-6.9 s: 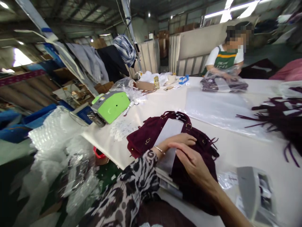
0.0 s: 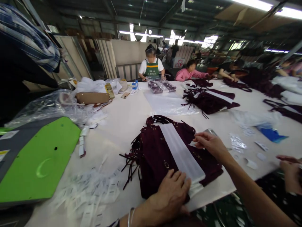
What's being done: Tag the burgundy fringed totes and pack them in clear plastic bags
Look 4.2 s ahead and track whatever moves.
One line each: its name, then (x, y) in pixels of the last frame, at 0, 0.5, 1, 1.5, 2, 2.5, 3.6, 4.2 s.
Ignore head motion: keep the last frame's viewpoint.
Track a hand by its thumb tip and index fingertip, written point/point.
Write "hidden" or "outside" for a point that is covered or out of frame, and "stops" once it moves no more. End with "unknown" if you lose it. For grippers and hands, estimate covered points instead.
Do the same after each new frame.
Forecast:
bundle of burgundy fringed totes with white band: (177, 153) (179, 156) (178, 162) (176, 171) (178, 173) (177, 169) stops
small bunch of white barcode tags: (193, 144) (205, 158) (203, 170) (203, 187) (189, 165) (189, 162) stops
left hand: (192, 216)/(190, 181) (179, 189)/(178, 188) (159, 212)/(159, 196) (158, 211)/(156, 206) (143, 208)/(143, 206) (165, 161)/(166, 161) (174, 165)/(176, 166) (146, 136)/(150, 135)
right hand: (193, 136)/(195, 136) (194, 135)/(194, 138) (199, 155)/(197, 157) (202, 166)/(202, 166) (181, 147)/(181, 148) (188, 149)/(186, 148) (192, 141)/(191, 142) (164, 139)/(165, 142)

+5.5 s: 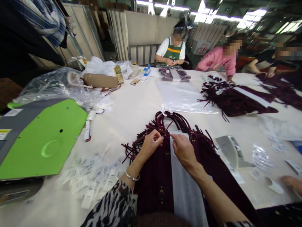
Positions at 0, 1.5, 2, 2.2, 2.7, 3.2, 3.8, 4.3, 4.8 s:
single white barcode tag: hidden (164, 144) (162, 140) (161, 139) (161, 136) (160, 136) (162, 153) hidden hidden
left hand: (162, 137)/(159, 138) (160, 137)/(160, 139) (161, 140)/(161, 143) (161, 140)/(162, 142) (162, 140)/(162, 143) (160, 143)/(161, 146) (162, 142)/(163, 134) (160, 156)/(167, 150) (156, 156)/(165, 150)
right hand: (176, 142)/(170, 136) (167, 137)/(166, 140) (165, 138)/(165, 141) (166, 138)/(164, 140) (164, 139)/(163, 140) (163, 141)/(162, 144) (164, 153)/(161, 145) (237, 157)/(232, 157) (215, 151)/(214, 145)

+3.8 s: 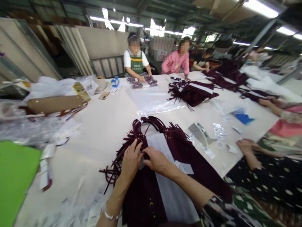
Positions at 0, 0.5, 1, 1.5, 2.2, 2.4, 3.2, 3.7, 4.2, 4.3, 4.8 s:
single white barcode tag: (142, 164) hidden hidden hidden hidden hidden hidden (141, 156) stops
glossy white hang tag with string: hidden hidden hidden hidden hidden (192, 136) hidden hidden (141, 194) (139, 190) (141, 166)
left hand: (142, 151)/(142, 143) (143, 167)/(148, 158) (140, 169)/(147, 159) (141, 168)/(148, 159) (139, 166)/(148, 159) unknown
right hand: (145, 162)/(141, 155) (205, 139)/(202, 140) (191, 140)/(189, 135) (205, 130)/(203, 132) (194, 142)/(191, 134) (192, 140)/(190, 140) (197, 141)/(197, 142) (173, 177)/(172, 174) (154, 167)/(155, 168) (150, 159)/(145, 153) (142, 139)/(142, 135)

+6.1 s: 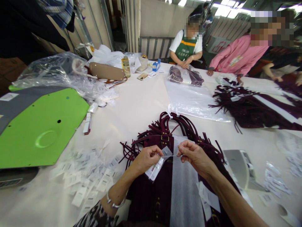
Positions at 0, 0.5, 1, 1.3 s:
glossy white hang tag with string: (154, 169) (156, 173) (178, 176) (173, 161)
left hand: (159, 158)/(162, 158) (161, 163)/(164, 162) (163, 143)/(166, 145) (160, 135)/(164, 136)
right hand: (180, 147)/(181, 151) (185, 192)/(182, 187) (173, 143)/(170, 143) (170, 137)/(167, 135)

